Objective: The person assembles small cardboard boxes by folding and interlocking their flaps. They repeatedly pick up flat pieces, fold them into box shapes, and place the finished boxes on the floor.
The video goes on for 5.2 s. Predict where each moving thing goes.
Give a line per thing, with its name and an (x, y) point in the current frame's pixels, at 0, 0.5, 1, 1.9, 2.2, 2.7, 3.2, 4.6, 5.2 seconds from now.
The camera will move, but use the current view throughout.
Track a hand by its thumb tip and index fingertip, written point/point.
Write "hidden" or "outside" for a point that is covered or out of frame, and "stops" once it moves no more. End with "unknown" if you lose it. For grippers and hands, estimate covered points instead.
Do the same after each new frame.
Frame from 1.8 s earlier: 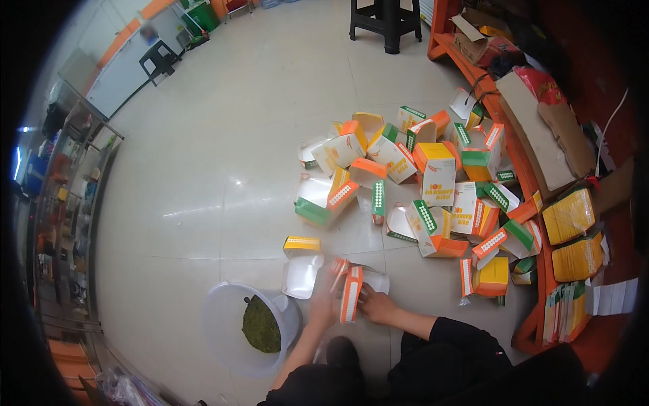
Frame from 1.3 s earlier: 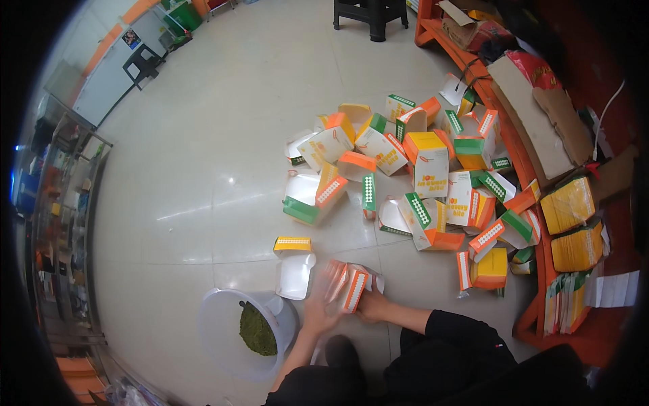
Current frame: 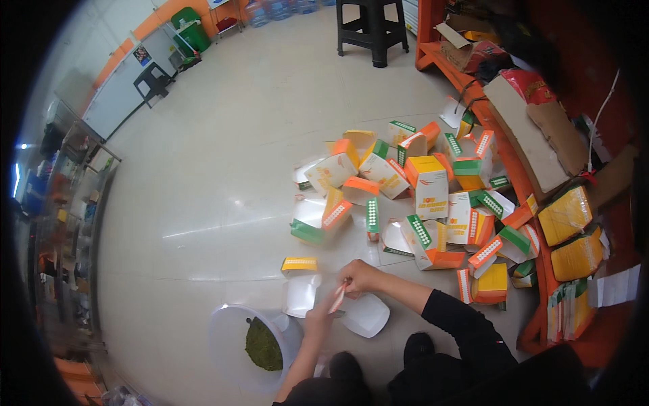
stack of nested cardboard boxes: (357, 310) (349, 304) (344, 309) (293, 306) stops
cardboard box with orange and green flaps: (428, 244) (425, 244) (405, 261) (349, 302) (354, 301) (358, 303) (355, 305) (341, 309) (388, 290)
cardboard box with white interior: (396, 239) (396, 239) (356, 269) (311, 320) stops
left hand: (335, 308)/(333, 289) (326, 308)/(321, 284) (336, 311)/(311, 282) (372, 281)/(369, 280) (362, 283)/(368, 278) (374, 292)/(374, 276) (372, 286)/(373, 282) (366, 290)/(360, 274) (308, 289)/(294, 258)
right hand: (344, 295)/(336, 285) (436, 270)/(432, 268) (429, 274)/(420, 273) (380, 283)/(376, 268) (369, 298)/(373, 278) (374, 291)/(379, 276) (382, 267)/(381, 265) (372, 288)/(371, 282) (399, 260)/(394, 253)

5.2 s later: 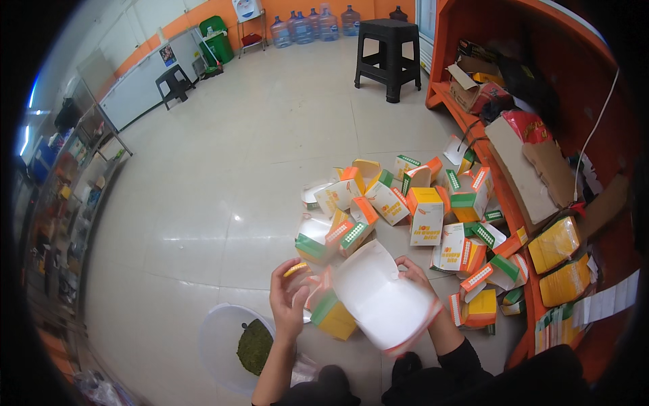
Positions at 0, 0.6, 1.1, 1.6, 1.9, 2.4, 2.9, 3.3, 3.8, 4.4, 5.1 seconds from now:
stack of nested cardboard boxes: (314, 289) (314, 289) (314, 289) (314, 289) (314, 289) (314, 289) (336, 318) (359, 328) (369, 332) (345, 297) (357, 290)
cardboard box with orange and green flaps: (385, 297) (381, 296) (377, 328) (366, 333) (386, 328) (435, 293) (355, 281) (374, 287) (365, 303) stops
cardboard box with white interior: (334, 315) (334, 315) (334, 315) (334, 315) (334, 315) (359, 279) (394, 268) stops
left hand: (312, 293)/(302, 265) (342, 303)/(356, 295) (350, 298)/(358, 285) (357, 302)/(358, 295) (378, 314)/(376, 297) (347, 311)/(337, 274) (329, 312)/(310, 287) (351, 336)/(332, 308) (355, 327)/(344, 324) (355, 313)/(336, 304) (361, 322)/(344, 287)
right hand: (396, 276)/(392, 270) (420, 281)/(398, 273) (385, 312)/(384, 310) (381, 300)/(387, 293) (375, 356)/(398, 294) (409, 313)/(427, 292) (339, 306)/(357, 267) (362, 307)/(378, 272) (365, 328)/(373, 284) (357, 331)/(364, 294) (351, 325)/(359, 289)

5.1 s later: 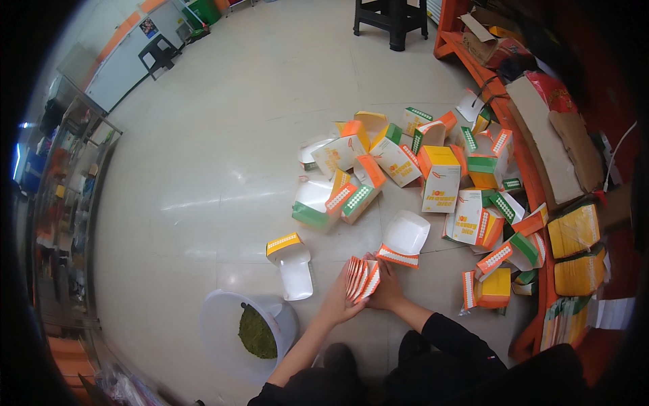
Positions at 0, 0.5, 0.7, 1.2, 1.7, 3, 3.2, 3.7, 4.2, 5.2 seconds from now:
stack of nested cardboard boxes: (362, 281) (369, 289) (369, 291) (360, 289) (362, 286) (374, 298) (380, 298) (383, 309) (377, 297) (385, 295)
cardboard box with white interior: (405, 239) (404, 239) (398, 242) (374, 271) (372, 276) hidden hidden hidden hidden hidden
cardboard box with orange and green sides: (510, 253) (510, 253) (510, 253) (510, 253) (510, 253) (510, 253) (510, 253) (507, 255) (389, 289) (390, 293)
left hand: (367, 301)/(348, 262) (340, 291)/(340, 263) (337, 290)/(335, 264) (347, 286)/(339, 261) (352, 287)/(354, 263) (352, 289)/(359, 263) (348, 293)/(355, 268) (342, 287)/(349, 263) (353, 292)/(359, 266) (377, 315)/(366, 273)
right hand: (356, 300)/(365, 260) (422, 226)/(421, 215) (416, 229)/(418, 219) (393, 279)/(399, 252) (367, 283)/(369, 253) (357, 314)/(383, 274) (359, 320)/(379, 279) (527, 257)/(530, 242) (402, 282)/(402, 272) (365, 296)/(362, 278)

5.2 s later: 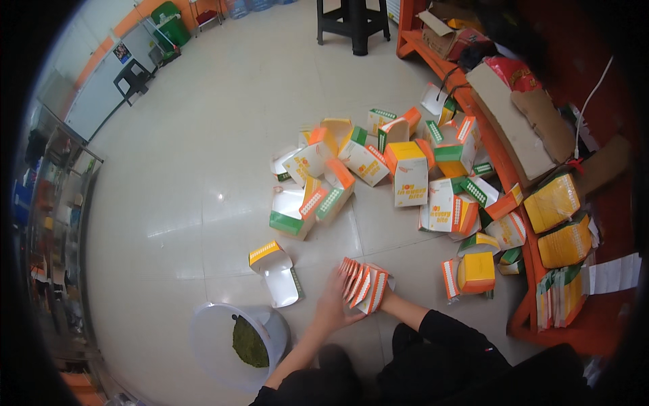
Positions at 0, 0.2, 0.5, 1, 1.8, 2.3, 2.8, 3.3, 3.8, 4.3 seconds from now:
stack of nested cardboard boxes: (354, 283) (354, 280) (365, 284) (370, 293) (340, 284) (342, 284) (323, 279) (324, 280) (327, 275) (334, 267)
cardboard box with yellow end: (469, 275) (469, 275) (469, 275) (469, 275) (469, 271) (418, 287) (355, 292) (354, 289) (350, 270) (350, 303)
left hand: (363, 312)/(345, 271) (361, 311)/(346, 271) (355, 307)/(355, 266) (352, 295)/(357, 268) (309, 290)/(313, 265) (314, 294)/(316, 267) (320, 289)/(311, 265) (345, 302)/(317, 270) (331, 289)/(317, 263) (322, 289)/(318, 261)
right hand: (350, 296)/(346, 278) (379, 291)/(376, 277) (383, 271)/(359, 256) (374, 276)/(371, 269) (485, 263)/(482, 249) (392, 276)/(396, 261) (370, 297)/(380, 297) (362, 301)/(371, 295) (350, 300)/(352, 253) (360, 331)/(345, 275)

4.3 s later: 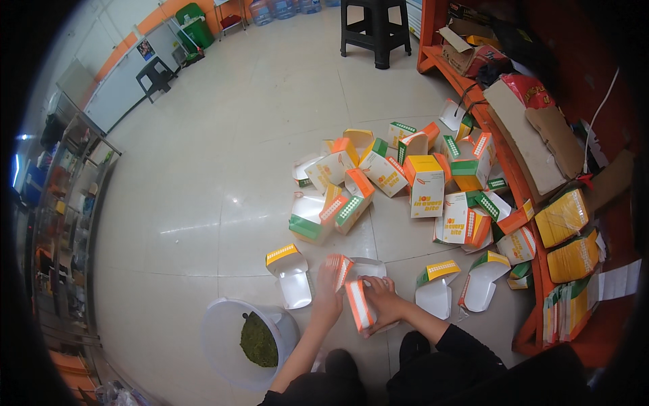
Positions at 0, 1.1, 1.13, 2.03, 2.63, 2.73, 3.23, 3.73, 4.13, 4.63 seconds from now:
stack of nested cardboard boxes: (350, 272) (342, 281) (342, 280) (347, 282) (357, 284) (364, 289) (368, 295) (359, 290) (363, 292) (369, 293)
cardboard box with yellow end: (363, 307) (358, 286) (359, 287) (366, 290) (362, 283) hidden hidden hidden hidden hidden
cardboard box with yellow dotted flap: (436, 288) (436, 288) (436, 288) (436, 288) (436, 288) (436, 288) (436, 288) (436, 288) (436, 288) (433, 259)
left hand: (336, 293)/(334, 265) (366, 322)/(338, 273) (366, 321)/(339, 273) (361, 314)/(350, 277) (349, 299)/(349, 272) (344, 297)/(347, 271) (351, 296)/(354, 276) (341, 297)/(349, 278) (338, 296)/(345, 275) (346, 301)/(349, 274)
right hand: (370, 337)/(359, 281) (350, 295)/(351, 267) (350, 293)/(352, 265) (356, 304)/(364, 267) (360, 296)/(362, 272) (367, 284)/(365, 266) (363, 271)/(364, 268) (359, 317)/(373, 273) (379, 312)/(378, 279) (418, 271)/(422, 254)

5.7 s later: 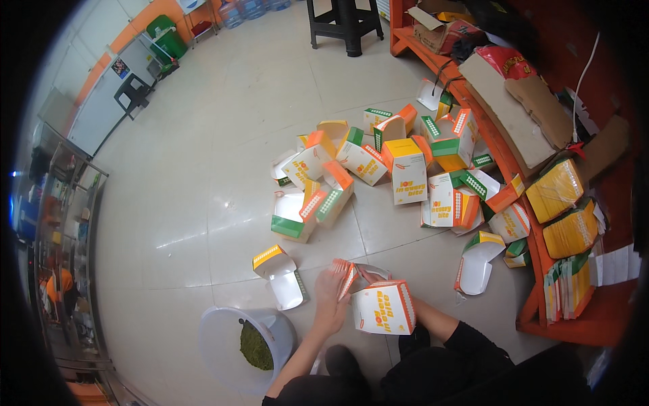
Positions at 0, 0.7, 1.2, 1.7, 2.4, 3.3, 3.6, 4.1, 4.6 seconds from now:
stack of nested cardboard boxes: (352, 276) (344, 277) (348, 281) (350, 279) (352, 280) (364, 284) (353, 282) (359, 286) (361, 288)
cardboard box with yellow dotted flap: (383, 308) (368, 292) (372, 273) (369, 288) (368, 288) hidden hidden hidden hidden
cardboard box with yellow and green rim: (478, 263) (478, 263) (478, 263) (478, 263) (478, 263) (478, 263) (478, 263) (478, 263) (458, 271)
left hand: (348, 296)/(343, 272) (347, 297)/(345, 273) (357, 303)/(350, 274) (353, 296)/(347, 273) (363, 311)/(348, 272) (344, 292)/(343, 268) (335, 292)/(341, 269) (339, 293)/(343, 275) (355, 302)/(330, 269)
right hand: (373, 297)/(365, 288) (365, 277)/(367, 268) (365, 279)/(372, 261) (357, 303)/(354, 274) (377, 275)/(368, 262) (360, 268)/(358, 261) (353, 309)/(371, 262) (373, 297)/(388, 259) (462, 256)/(460, 247)

